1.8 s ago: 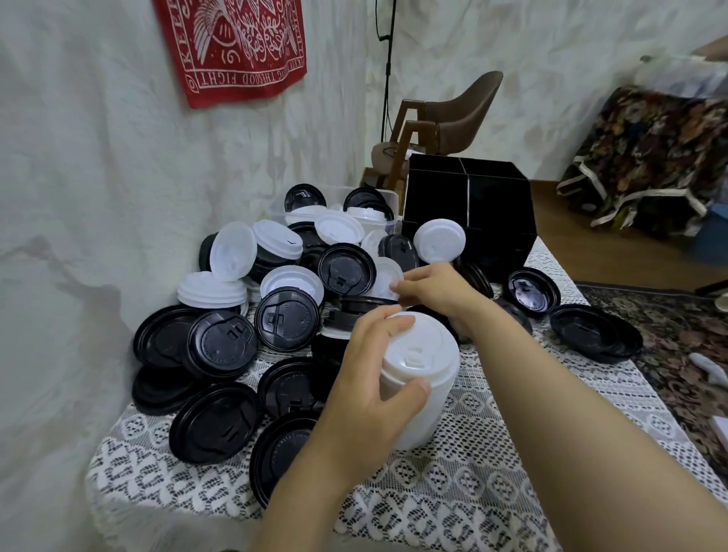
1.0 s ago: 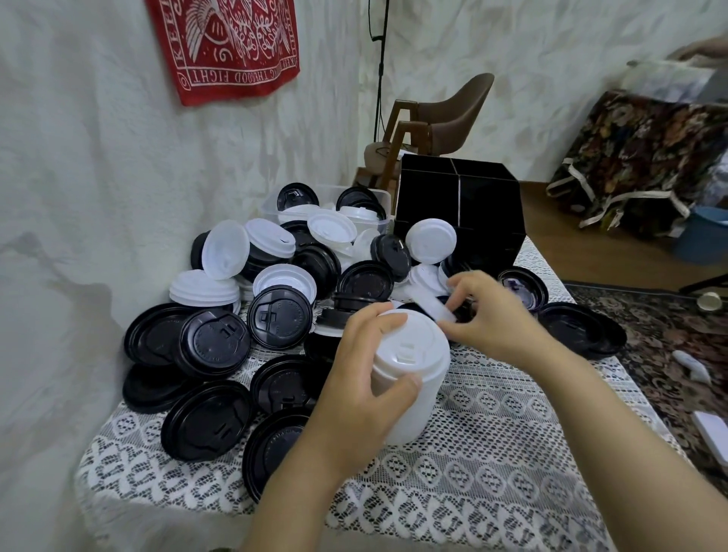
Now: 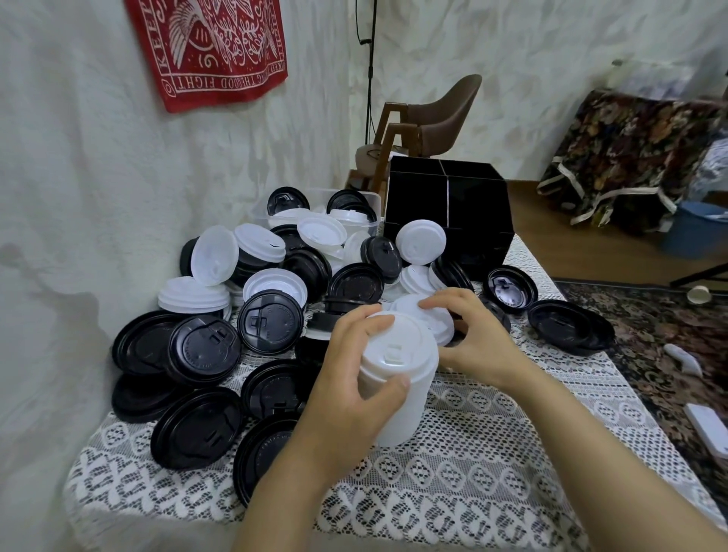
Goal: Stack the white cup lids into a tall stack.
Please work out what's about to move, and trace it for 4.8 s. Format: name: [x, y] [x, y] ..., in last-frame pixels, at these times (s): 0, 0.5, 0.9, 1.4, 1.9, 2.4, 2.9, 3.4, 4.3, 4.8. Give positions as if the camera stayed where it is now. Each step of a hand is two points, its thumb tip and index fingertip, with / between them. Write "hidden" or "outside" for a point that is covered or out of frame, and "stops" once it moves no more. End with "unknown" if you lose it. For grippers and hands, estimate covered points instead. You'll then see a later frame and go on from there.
white cup lid: [423, 318] [447, 283] [398, 326] [394, 340] stops
white cup lid: [274, 286] [274, 286] [274, 286] [274, 286] [274, 286] [278, 284] [277, 280] [287, 270] [332, 294] [337, 301]
left hand: [409, 379]/[402, 323] [411, 384]/[388, 307] [422, 394]/[364, 292] [417, 392]/[376, 298] [386, 365]/[379, 305] [299, 298]/[296, 286] [290, 297]/[291, 310] [283, 269]/[286, 273] [329, 323]/[309, 266] [354, 315]/[329, 291]
right hand: [412, 350]/[415, 307] [437, 317]/[441, 267] [397, 367]/[385, 311] [383, 387]/[377, 330] [389, 386]/[403, 319] [391, 381]/[394, 323] stops

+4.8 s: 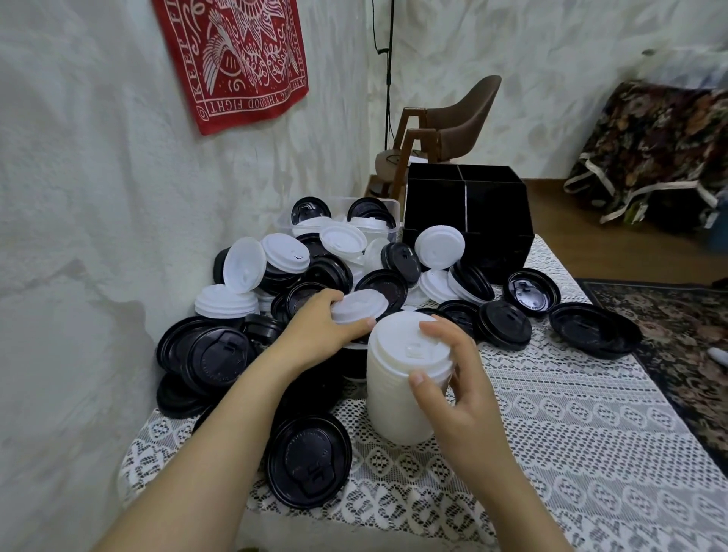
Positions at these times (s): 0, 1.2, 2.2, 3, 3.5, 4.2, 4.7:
white cup lid: [358, 306] [413, 329] [416, 345] stops
white cup lid: [436, 285] [436, 285] [436, 285] [436, 285] [431, 281] [506, 377] [502, 384]
left hand: [375, 319]/[351, 296] [436, 380]/[422, 308] [435, 377]/[423, 327] [431, 379]/[416, 317] [431, 376]/[416, 318] [437, 374]/[418, 319] [432, 380]/[417, 321]
right hand: [408, 380]/[411, 331] [412, 382]/[429, 310] [431, 373]/[425, 327] [441, 279]/[445, 258] [432, 290]/[442, 277] [532, 410]/[517, 386] [481, 407]/[498, 356]

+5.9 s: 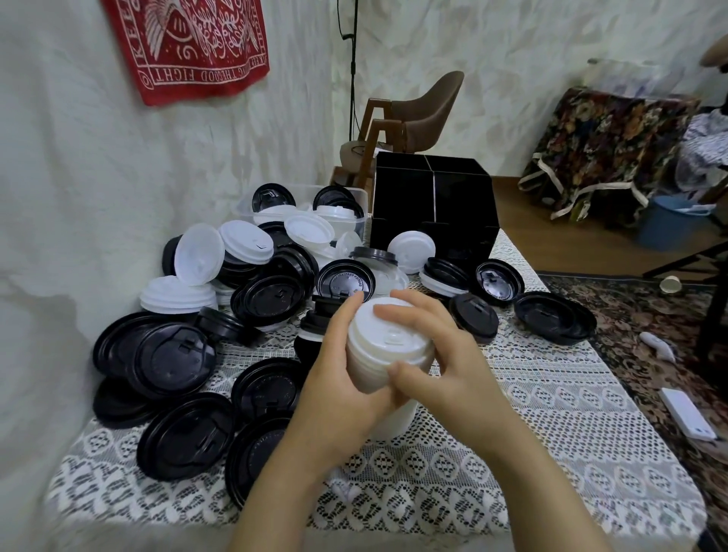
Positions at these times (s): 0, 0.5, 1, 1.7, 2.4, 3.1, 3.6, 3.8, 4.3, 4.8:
white cup lid: [312, 336] [312, 336] [324, 335] [312, 297] [292, 301] [281, 339] [312, 298] [372, 310] [394, 327] [393, 328]
left hand: [421, 383]/[369, 290] [396, 385]/[376, 300] [313, 338]/[308, 326] [278, 310]/[279, 312] [257, 316]/[268, 298] [302, 367]/[283, 334] [321, 319]/[306, 266] [382, 335]/[370, 276] [407, 354]/[416, 309] [412, 352]/[410, 312]
right hand: [391, 377]/[366, 321] [383, 370]/[384, 322] [365, 384]/[385, 324] [365, 384]/[384, 323] [368, 387]/[386, 322] [367, 386]/[385, 323] [366, 387]/[388, 322] [364, 385]/[395, 309] [364, 382]/[411, 287] [408, 345]/[395, 305]

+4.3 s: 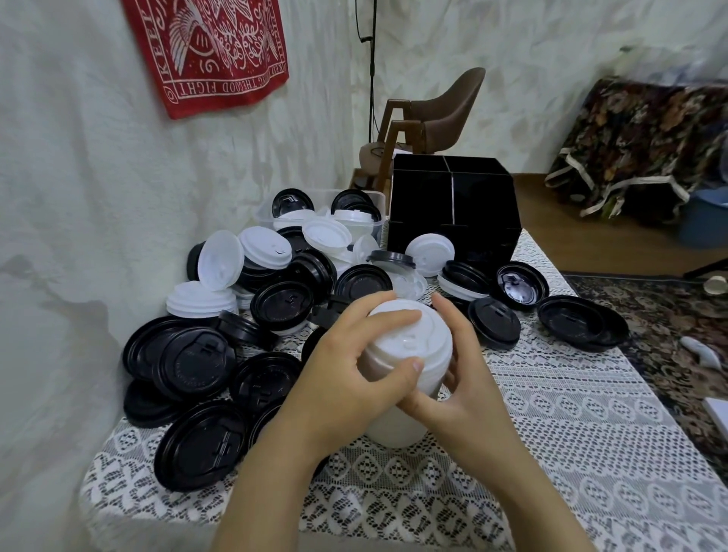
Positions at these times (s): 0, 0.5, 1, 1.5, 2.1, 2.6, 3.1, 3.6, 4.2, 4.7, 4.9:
white cup lid: [458, 289] [458, 289] [458, 289] [458, 289] hidden hidden [452, 274] [452, 285] [455, 291] [445, 290] [444, 292]
black cup lid: [465, 277] [465, 277] [465, 277] [465, 277] [457, 272] [462, 273] [454, 270] [474, 279] [455, 331] stops
left hand: [420, 363]/[430, 316] [426, 361]/[424, 319] [427, 372]/[419, 333] [426, 374]/[419, 329] stops
right hand: [377, 390]/[426, 293] [422, 353]/[409, 311] [421, 362]/[405, 328] [456, 306]/[444, 287] [448, 282]/[453, 280] [457, 293]/[450, 285] [466, 285]/[458, 263] [470, 277]/[466, 267] [459, 290]/[461, 272] [430, 308]/[455, 270] [434, 319]/[448, 271]

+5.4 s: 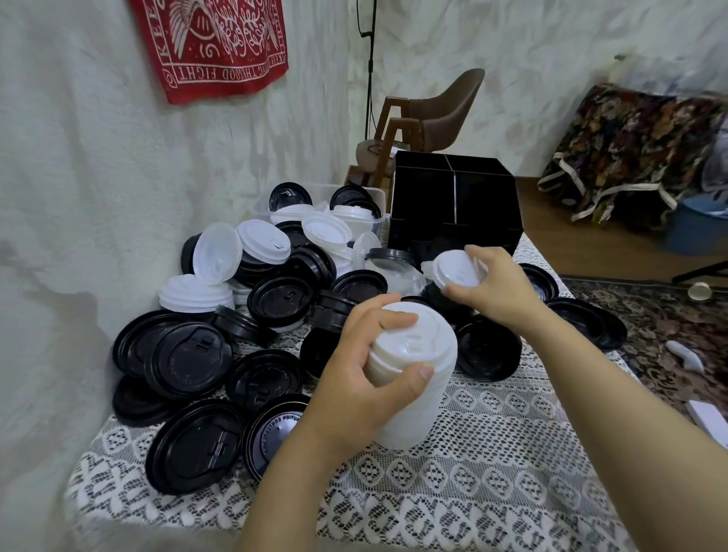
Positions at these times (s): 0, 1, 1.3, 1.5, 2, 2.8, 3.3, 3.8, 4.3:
white cup lid: [458, 271] [409, 329] [409, 333] [409, 333] [411, 331] [411, 331] [411, 331] [411, 331] hidden
white cup lid: [264, 240] [264, 240] [264, 240] [264, 240] [264, 240] [266, 233] [266, 245] [363, 264] [410, 324]
left hand: [432, 371]/[426, 325] [437, 390]/[399, 295] [440, 392]/[407, 298] [437, 395]/[406, 301] [319, 329]/[327, 293] [293, 253]/[280, 211] [286, 258]/[269, 224] [390, 294]/[365, 205] [440, 357]/[424, 294]
right hand: [439, 292]/[461, 268] [394, 374]/[386, 302] [404, 364]/[389, 311] [401, 374]/[405, 320] [405, 376]/[411, 329] [409, 371]/[416, 325] [409, 372]/[414, 327] [407, 370]/[414, 322] [414, 382]/[435, 289]

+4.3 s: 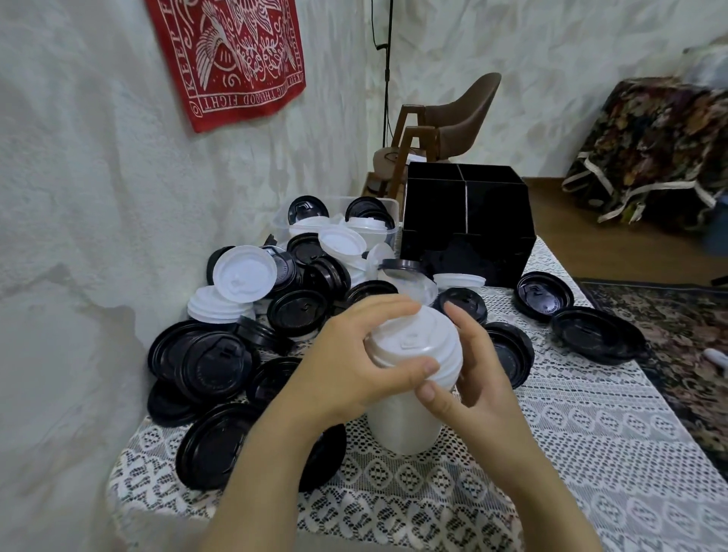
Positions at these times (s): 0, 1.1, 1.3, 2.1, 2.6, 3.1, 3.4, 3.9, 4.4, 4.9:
translucent white cup lid: [409, 283] [409, 283] [409, 283] [409, 283] [402, 280] [421, 286] [466, 291] [487, 340] stops
left hand: [439, 368]/[427, 307] [449, 384]/[415, 310] [447, 383]/[410, 307] [442, 385]/[411, 310] stops
right hand: [414, 391]/[439, 302] [441, 363]/[425, 321] [442, 363]/[425, 320] [461, 312]/[447, 297] [414, 296]/[411, 299] [433, 281]/[435, 290] [492, 288]/[480, 286] [492, 328]/[507, 288] [453, 348]/[484, 293] [461, 348]/[486, 296]

